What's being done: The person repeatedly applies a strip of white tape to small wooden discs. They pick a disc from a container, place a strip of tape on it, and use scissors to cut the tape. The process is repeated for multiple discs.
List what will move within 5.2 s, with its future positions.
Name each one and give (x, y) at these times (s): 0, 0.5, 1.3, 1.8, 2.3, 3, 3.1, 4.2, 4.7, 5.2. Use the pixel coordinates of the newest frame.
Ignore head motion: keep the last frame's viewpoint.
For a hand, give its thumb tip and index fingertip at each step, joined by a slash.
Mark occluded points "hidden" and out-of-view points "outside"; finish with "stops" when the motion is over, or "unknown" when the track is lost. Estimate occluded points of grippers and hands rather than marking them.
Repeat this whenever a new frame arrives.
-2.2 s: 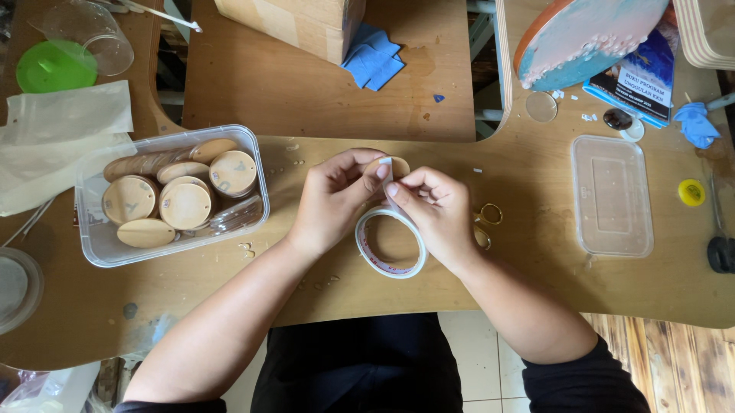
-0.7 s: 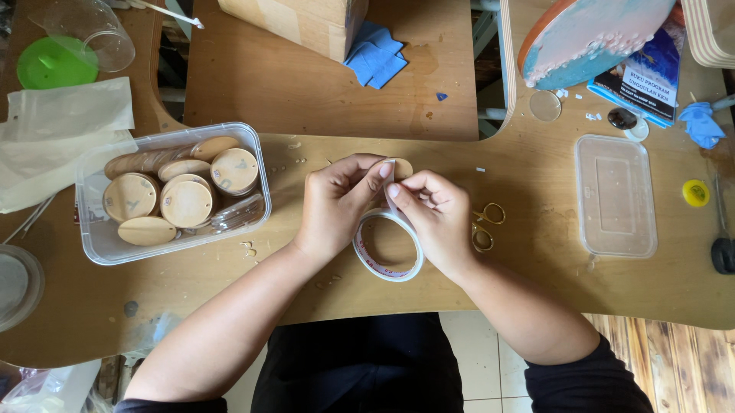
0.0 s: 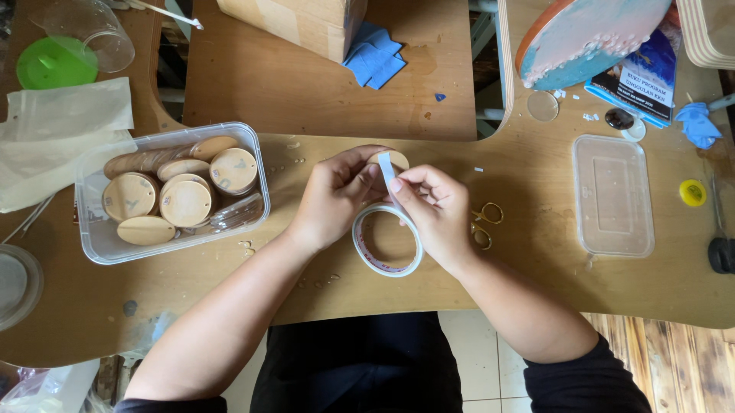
small wooden disc: (389, 165) (387, 166) (390, 168) (391, 170) (389, 172) (389, 176) (389, 175) (389, 176) (386, 166) (377, 156)
left hand: (378, 163)/(395, 145) (376, 162)/(392, 145) (375, 167)/(398, 154) (376, 166)/(398, 155) (374, 168)/(399, 146) (371, 172)/(400, 154) (370, 173)/(402, 154) (386, 168)/(397, 160) (384, 164)/(393, 145) (369, 152)/(378, 135)
right hand: (392, 182)/(391, 187) (391, 183)/(391, 190) (390, 186)/(389, 192) (390, 187)/(390, 193) (390, 188)/(391, 192) (390, 189)/(389, 192) (390, 189)/(389, 192) (388, 191)/(388, 195) (388, 191)/(387, 188) (380, 197)/(380, 196)

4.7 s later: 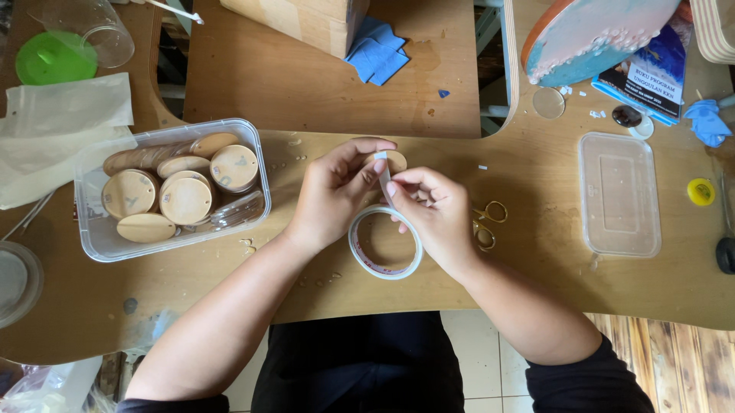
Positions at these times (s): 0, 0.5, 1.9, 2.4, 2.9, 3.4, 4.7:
roll of white tape: (386, 242) (380, 234) (365, 257) (366, 256) (367, 257) (365, 259) (371, 250)
small wooden disc: (388, 164) (378, 154) (375, 176) (376, 175) (377, 175) (377, 181) (375, 172)
left hand: (385, 162)/(395, 143) (370, 149)/(380, 132) (371, 180)/(387, 155) (375, 192)/(390, 157) (377, 194)/(387, 158) (377, 164)/(390, 157) (369, 185)/(382, 154)
right hand: (389, 189)/(389, 186) (382, 195)/(382, 194) (379, 213)/(384, 220) (382, 213)/(387, 220) (381, 213)/(387, 220) (378, 215)/(385, 224) (382, 202)/(384, 212)

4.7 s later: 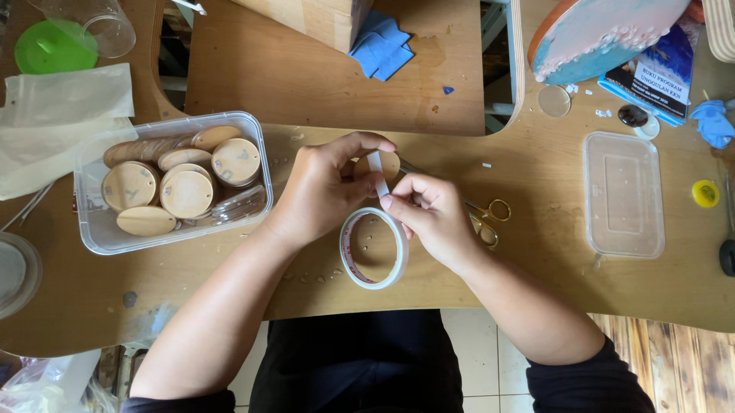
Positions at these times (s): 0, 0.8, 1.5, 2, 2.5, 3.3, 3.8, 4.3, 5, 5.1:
roll of white tape: (373, 248) (368, 233) (371, 237) (372, 239) (373, 245) (369, 249) (366, 256) (365, 264) stops
gold-handled scissors: (472, 211) (472, 211) (472, 211) (472, 211) (469, 207) (466, 206) (489, 220) (481, 218) stops
small wooden disc: (378, 169) (374, 177) hidden hidden (398, 172) (399, 175) (403, 184) hidden hidden hidden
left hand: (372, 181)/(386, 151) (379, 163)/(406, 155) (371, 179)/(407, 157) (386, 185)/(410, 158) (396, 192)/(416, 173) (395, 200)/(418, 168) (396, 204)/(418, 187) (392, 215)/(426, 205) (382, 211)/(428, 205) (383, 211)/(428, 205)
right hand: (384, 200)/(387, 209) (398, 199)/(384, 198) (388, 211)/(386, 205) (389, 213)/(388, 207) (496, 211)/(502, 200) (503, 235)/(506, 219) (550, 239)/(522, 227) (542, 228)/(530, 226) (538, 221)/(535, 226) (540, 220)/(535, 226)

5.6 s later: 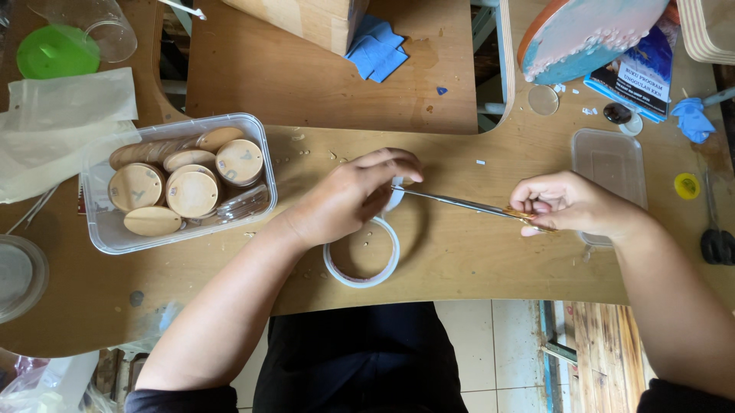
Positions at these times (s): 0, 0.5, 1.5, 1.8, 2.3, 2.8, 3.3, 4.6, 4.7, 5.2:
gold-handled scissors: (477, 206) (454, 210) (448, 207) (447, 207) (449, 200) (450, 203) (451, 205) (460, 191) (459, 190) (466, 197)
small wooden disc: hidden (376, 161) (380, 163) (373, 154) (188, 195) hidden hidden (182, 189) stops
small wooden disc: (240, 161) (240, 161) (240, 161) (240, 161) (240, 161) (240, 161) (240, 157) (365, 131) (358, 123) (358, 129)
left hand: (379, 197)/(420, 182) (378, 150)/(387, 153) (380, 147)/(401, 143) (364, 148)/(373, 130) (220, 184)/(224, 176) (231, 175)/(230, 171) (240, 179)/(236, 155) (348, 143)/(364, 134) (342, 143)/(359, 130) (342, 147)/(360, 135)
right hand: (527, 226)/(524, 220) (493, 245)/(501, 222) (480, 239)/(489, 213) (476, 241)/(487, 211) (474, 235)/(488, 213) (477, 233)/(488, 213) (475, 237)/(484, 211) (477, 228)/(492, 196) (477, 224)/(494, 193) (495, 226)/(494, 212)

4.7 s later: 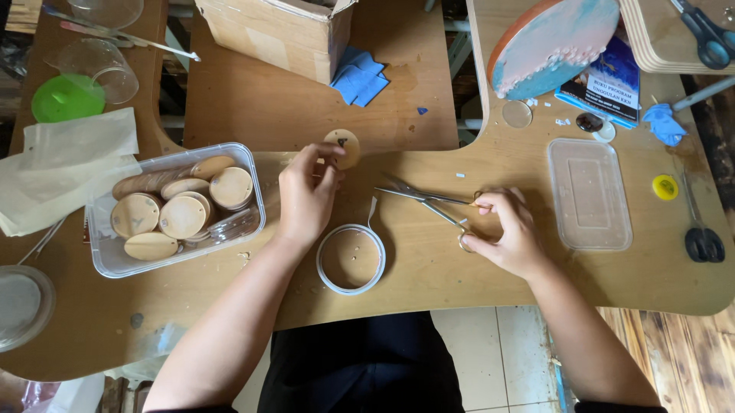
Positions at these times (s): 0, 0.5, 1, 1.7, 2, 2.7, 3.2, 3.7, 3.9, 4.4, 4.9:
roll of white tape: (350, 258) (350, 258) (350, 258) (374, 227) (381, 198) (363, 221) (381, 226) (385, 232) (382, 235) (380, 237) (368, 244)
small wooden disc: (340, 148) (341, 153) (329, 149) (342, 150) (353, 152) (368, 161) (372, 166) (372, 172) stops
left hand: (329, 166)/(343, 154) (329, 170)/(345, 158) (318, 166)/(334, 155) (331, 166)/(343, 150) (345, 171)/(357, 164) (369, 178)/(371, 171) (370, 184)/(377, 176) (363, 174)/(369, 165) (364, 173)/(372, 164) stops
right hand: (463, 235)/(477, 205) (480, 237)/(478, 223) (366, 235)/(373, 223) (379, 206)/(377, 194) (376, 200)/(390, 177) (379, 188)/(381, 181) (389, 177)/(391, 171) (381, 184)/(385, 181) (378, 187)/(379, 183) stops

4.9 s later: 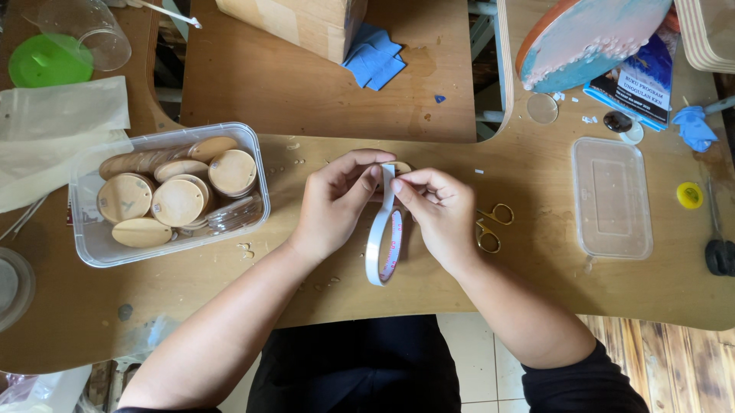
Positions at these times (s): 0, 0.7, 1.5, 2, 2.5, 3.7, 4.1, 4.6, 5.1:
roll of white tape: (384, 244) (376, 240) (365, 235) (398, 241) (404, 240) stops
small wooden disc: (390, 169) (381, 172) (367, 161) (379, 165) stops
left hand: (381, 167)/(395, 154) (364, 164)/(379, 147) (353, 158)/(369, 138) (367, 162)/(386, 147) (379, 170)/(383, 150) (380, 166)/(383, 151) stops
right hand: (393, 182)/(394, 179) (393, 184)/(393, 178) (378, 205)/(386, 171) (380, 208)/(383, 179) (377, 213)/(378, 186) (374, 208)/(376, 179) (374, 209)/(376, 182) stops

